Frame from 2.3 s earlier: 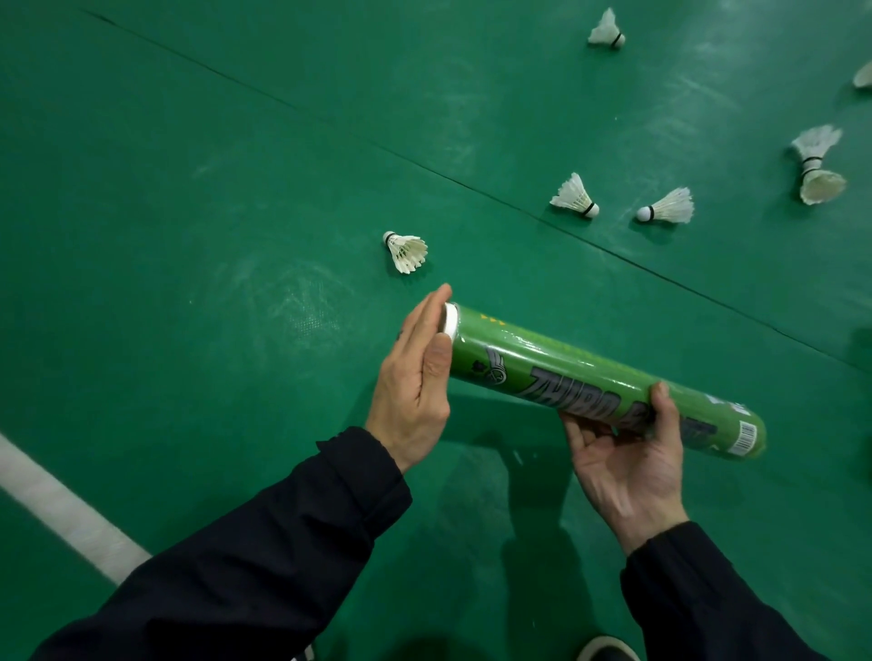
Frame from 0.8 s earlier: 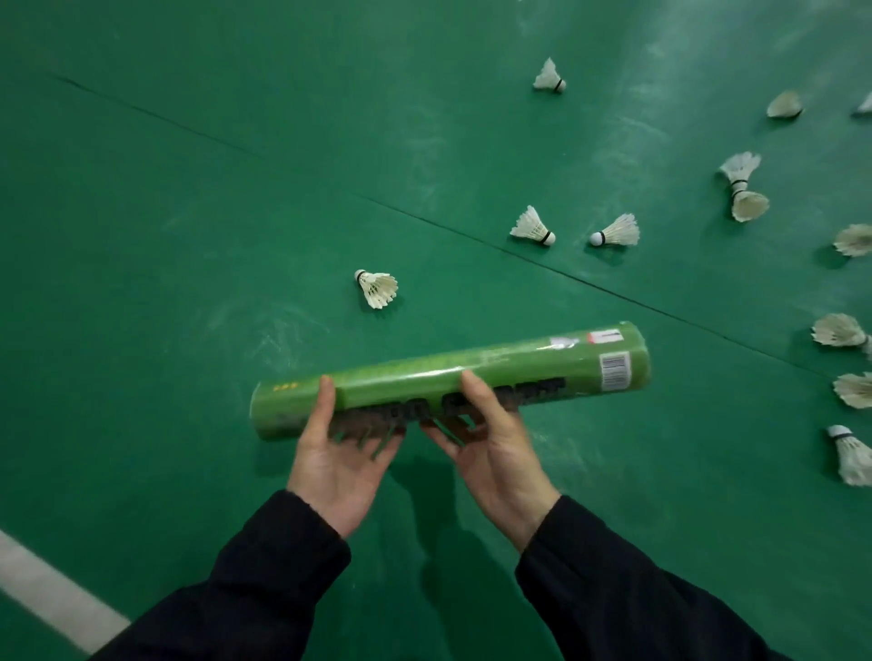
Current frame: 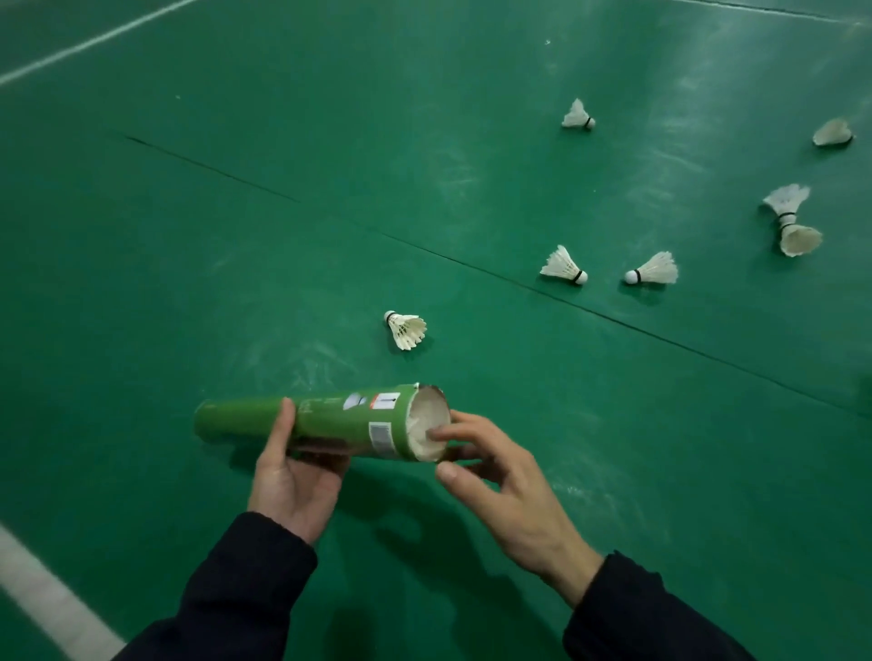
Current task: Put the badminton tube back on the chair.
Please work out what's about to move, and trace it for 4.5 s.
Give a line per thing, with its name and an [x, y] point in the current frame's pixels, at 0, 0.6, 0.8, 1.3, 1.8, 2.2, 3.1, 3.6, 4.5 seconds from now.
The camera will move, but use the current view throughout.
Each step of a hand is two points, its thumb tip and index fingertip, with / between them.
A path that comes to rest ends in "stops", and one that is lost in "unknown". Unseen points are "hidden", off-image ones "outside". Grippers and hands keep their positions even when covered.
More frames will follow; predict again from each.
green shuttlecock tube: [324, 421] [223, 415] [230, 408] [282, 398] [328, 402] [336, 400] [354, 432] [366, 425] [389, 424]
white feather shuttlecock: [405, 328] [405, 328] [408, 322] [411, 374] [473, 380] [521, 387] hidden hidden hidden
left hand: [295, 399]/[319, 397] [193, 401]/[224, 399] [192, 396]/[225, 395] [251, 378]/[282, 372] [305, 382]/[334, 379] [275, 380]/[308, 375] [186, 409]/[209, 420] [188, 398]/[211, 408] [395, 425]/[393, 433]
right hand: [438, 464]/[430, 443] [380, 350]/[391, 335] [409, 333]/[410, 322] [417, 422]/[394, 394] [445, 446]/[430, 419] [477, 431]/[466, 417] [515, 435]/[490, 438] [527, 427]/[521, 414] [558, 440]/[535, 442]

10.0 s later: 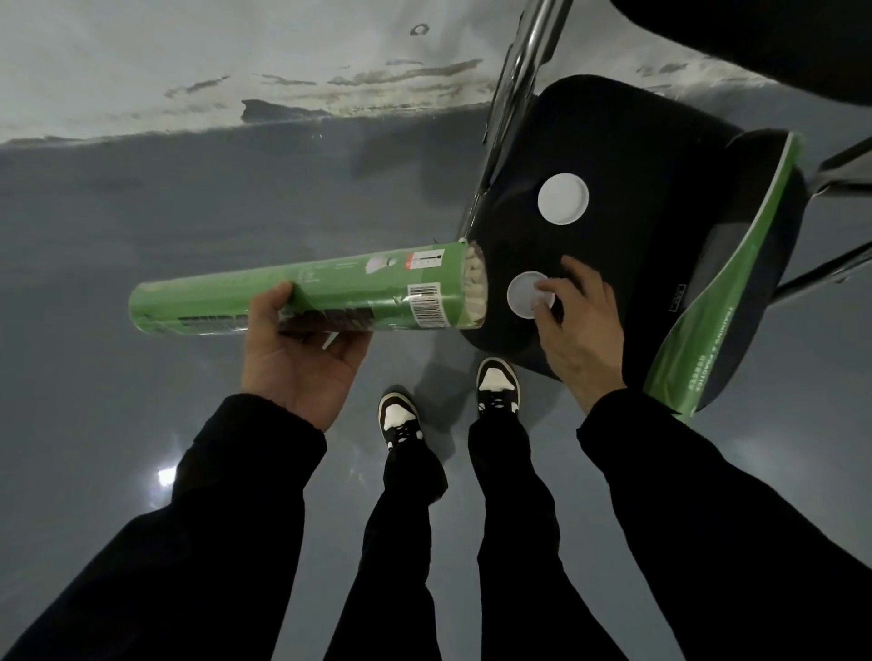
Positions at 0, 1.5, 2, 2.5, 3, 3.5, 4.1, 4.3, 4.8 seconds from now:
green shuttlecock tube: [311, 296] [372, 281] [381, 290] [427, 281] [493, 300] [492, 311] [470, 309] [462, 320] [455, 314]
white round tube lid: [529, 294] [597, 271] [588, 280] [683, 285] hidden hidden hidden hidden hidden
left hand: [301, 283]/[323, 292] [382, 268]/[401, 277] [383, 277]/[407, 285] [250, 247]/[267, 262] [331, 251]/[345, 267] [320, 266]/[337, 280] [298, 267]/[313, 278] [297, 289]/[310, 301] [303, 278]/[324, 299]
right hand: [536, 307]/[541, 287] [570, 271]/[578, 213] [513, 281]/[533, 230] [609, 274]/[618, 247] [741, 304]/[698, 282] [688, 308]/[669, 280] [666, 296]/[639, 280] [684, 289]/[626, 282] [654, 278]/[626, 290]

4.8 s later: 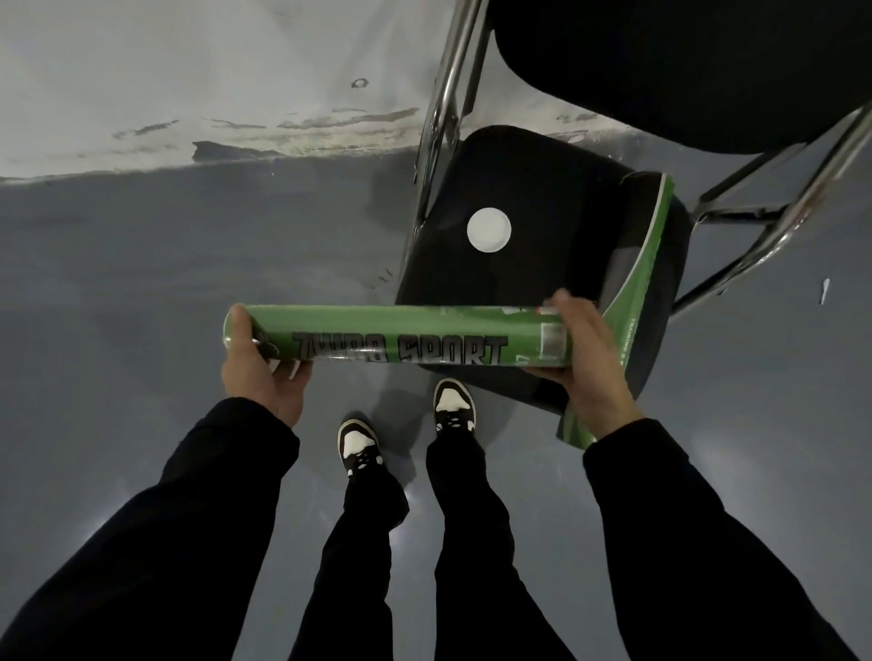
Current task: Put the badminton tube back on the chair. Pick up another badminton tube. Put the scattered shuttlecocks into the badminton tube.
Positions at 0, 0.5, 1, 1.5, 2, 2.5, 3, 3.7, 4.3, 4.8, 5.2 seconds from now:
green shuttlecock tube: [398, 335] [503, 334] [535, 284] [550, 268] [551, 274] [546, 271] [546, 271] hidden hidden hidden hidden
black and green shuttlecock tube: [629, 279] [629, 279] [629, 279] [659, 283] [682, 336] outside hidden hidden hidden hidden hidden
left hand: [247, 306]/[270, 326] [480, 302]/[482, 296] [512, 371]/[510, 341] [561, 362]/[527, 339] [546, 395]/[523, 359] outside outside outside outside outside outside
right hand: [555, 295]/[538, 306] [554, 462]/[544, 409] [498, 378]/[530, 365] [584, 377]/[598, 352] [588, 397]/[632, 387] outside outside outside outside outside outside

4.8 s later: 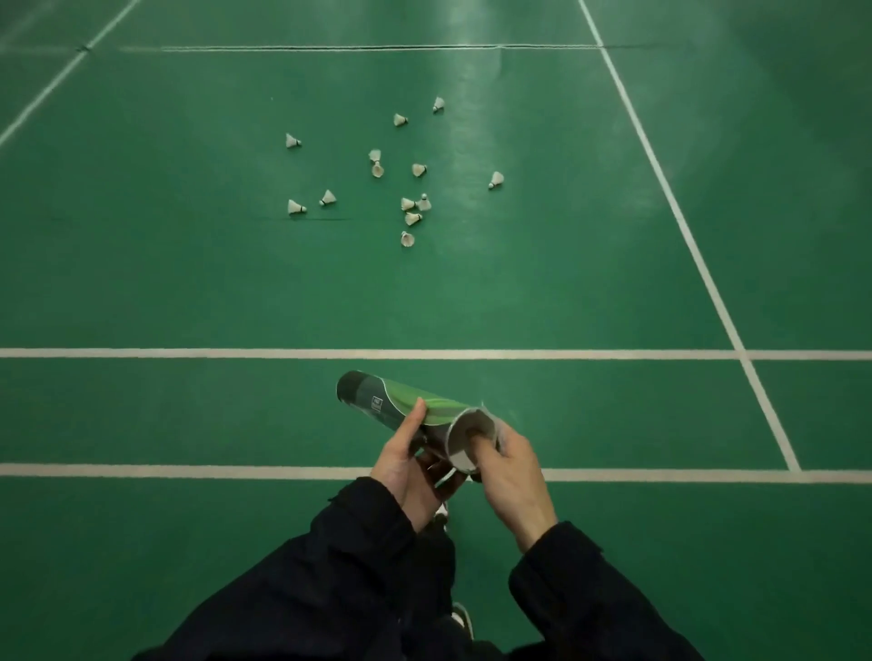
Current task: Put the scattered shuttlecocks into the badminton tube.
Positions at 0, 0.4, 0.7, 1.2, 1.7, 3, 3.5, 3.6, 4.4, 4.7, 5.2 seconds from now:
black and green shuttlecock tube: [416, 417] [443, 196] [452, 126] [410, 120] [367, 192] [378, 198] [371, 202] [372, 202] [375, 195] [380, 195] [385, 194]
white feather shuttlecock: [424, 203] [424, 203] [424, 203] [424, 203] [424, 203] [424, 203] [424, 203] [424, 203] [424, 203] [423, 204] [424, 177]
left hand: [431, 408]/[458, 427] [449, 187]/[473, 210] [457, 111]/[475, 141] [416, 97]/[427, 116] [379, 175]/[383, 189] [384, 186]/[391, 196] [378, 190]/[383, 200] [378, 190]/[383, 199] [387, 185]/[388, 199] [389, 185]/[392, 195] [391, 185]/[397, 193]
right hand: [468, 430]/[451, 430] [487, 197]/[482, 198] [494, 122]/[491, 130] [464, 95]/[461, 105] [418, 182]/[416, 186] [398, 195]/[399, 199] [418, 222]/[408, 221] [409, 217]/[409, 216] [400, 191]/[396, 190] [424, 204]/[421, 199] [425, 174]/[427, 164]

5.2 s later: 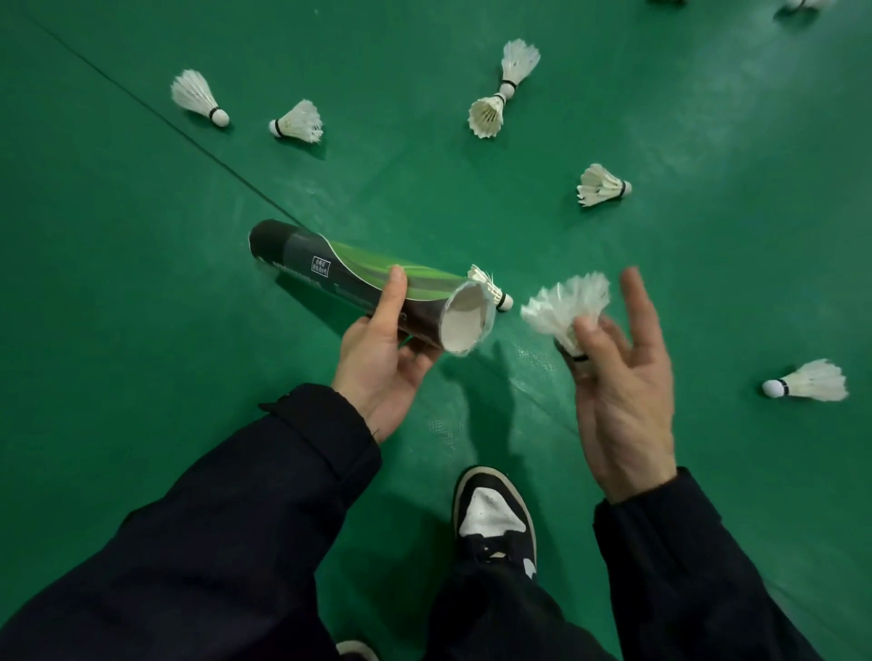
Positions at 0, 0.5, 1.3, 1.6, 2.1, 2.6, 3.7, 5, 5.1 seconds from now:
black and green shuttlecock tube: [371, 281] [356, 273] [354, 280] [327, 269] [279, 282] [327, 279] outside [802, 1] outside
white feather shuttlecock: [567, 315] [477, 304] hidden hidden hidden hidden hidden hidden hidden
white feather shuttlecock: [492, 289] [492, 289] [492, 289] [492, 289] [472, 291] [515, 287] hidden hidden hidden
left hand: [399, 276]/[425, 297] [379, 261]/[417, 287] [378, 271]/[421, 296] [353, 260]/[395, 282] [325, 271]/[345, 293] [357, 268]/[384, 285] outside [855, 9]/[787, 66] outside/[785, 32]
right hand: [575, 327]/[624, 276] [470, 347]/[460, 318] [419, 365]/[415, 340] [411, 352]/[405, 334] [470, 294]/[462, 279] [529, 286]/[519, 277] outside [825, 108]/[819, 90] [819, 54]/[830, 40]

